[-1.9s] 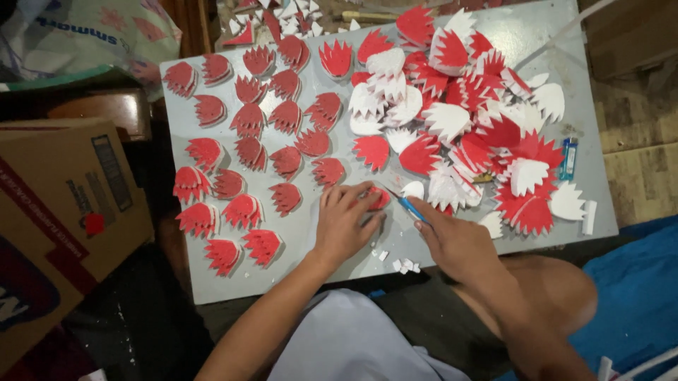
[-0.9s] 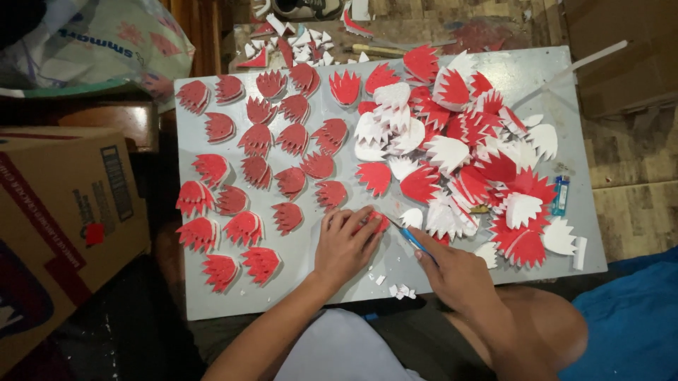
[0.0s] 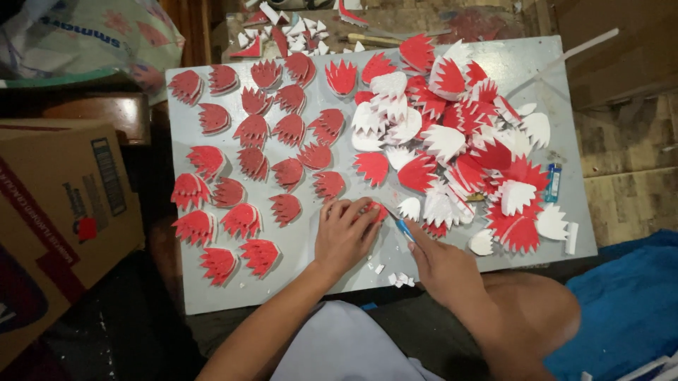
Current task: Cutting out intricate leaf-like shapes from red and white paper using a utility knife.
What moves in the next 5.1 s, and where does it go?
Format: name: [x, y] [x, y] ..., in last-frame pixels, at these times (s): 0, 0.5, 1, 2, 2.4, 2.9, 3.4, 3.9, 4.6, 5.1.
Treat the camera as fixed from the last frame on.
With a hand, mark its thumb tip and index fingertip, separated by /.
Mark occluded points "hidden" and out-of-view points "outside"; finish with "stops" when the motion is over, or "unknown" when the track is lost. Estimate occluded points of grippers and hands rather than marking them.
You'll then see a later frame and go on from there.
blue utility knife: [404, 228] [400, 235] [397, 257] [411, 225] [404, 250] [395, 229] [396, 230] [397, 231] [398, 259] [392, 262]
stack of red paper leaf cutouts: [374, 214] [375, 216] [373, 218] [365, 232] [353, 234] [357, 236] stops
left hand: [381, 221]/[379, 208] [377, 223]/[376, 210] [376, 226]/[373, 212] [375, 238]/[371, 215] [355, 245]/[355, 224] [364, 246]/[361, 223] [365, 247]/[360, 222] [368, 248]/[362, 223] stops
right hand: [416, 250]/[409, 226] [405, 258]/[407, 231] [398, 282]/[407, 251] [400, 240]/[410, 227] [392, 265]/[397, 254] [383, 247]/[391, 230] [383, 249]/[390, 230] [384, 248]/[392, 230] [399, 283]/[404, 247] [394, 287]/[399, 250]

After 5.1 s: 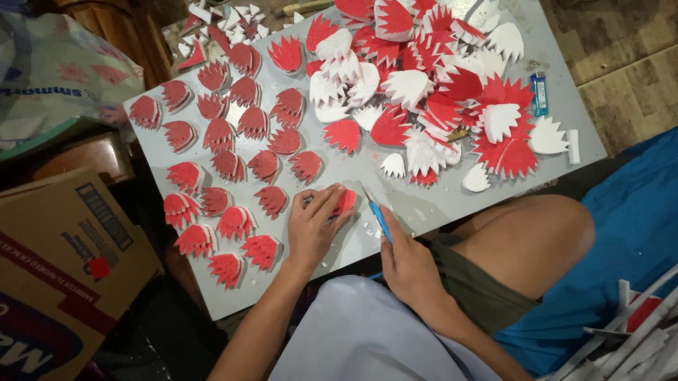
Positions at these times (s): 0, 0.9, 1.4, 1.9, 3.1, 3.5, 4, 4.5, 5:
blue utility knife: [379, 218] [369, 221] [369, 220] [369, 216] [395, 234] [376, 227] [414, 219] [383, 202] [366, 213]
stack of red paper leaf cutouts: [343, 203] [340, 200] [340, 199] [340, 201] [338, 207] [340, 205] [345, 220] [342, 238] [305, 228]
left hand: [355, 211]/[344, 188] [350, 210]/[350, 193] [350, 209]/[349, 193] [353, 208]/[352, 195] [352, 217]/[349, 198] [354, 215]/[352, 195] [359, 230]/[355, 214] [354, 249]/[352, 235] [317, 236]/[314, 219]
right hand: [388, 241]/[383, 205] [381, 251]/[376, 212] [381, 250]/[377, 211] [382, 241]/[374, 206] [407, 264]/[401, 226] [389, 252]/[381, 217] [403, 241]/[404, 226] [366, 226]/[376, 213] [367, 224]/[363, 201]

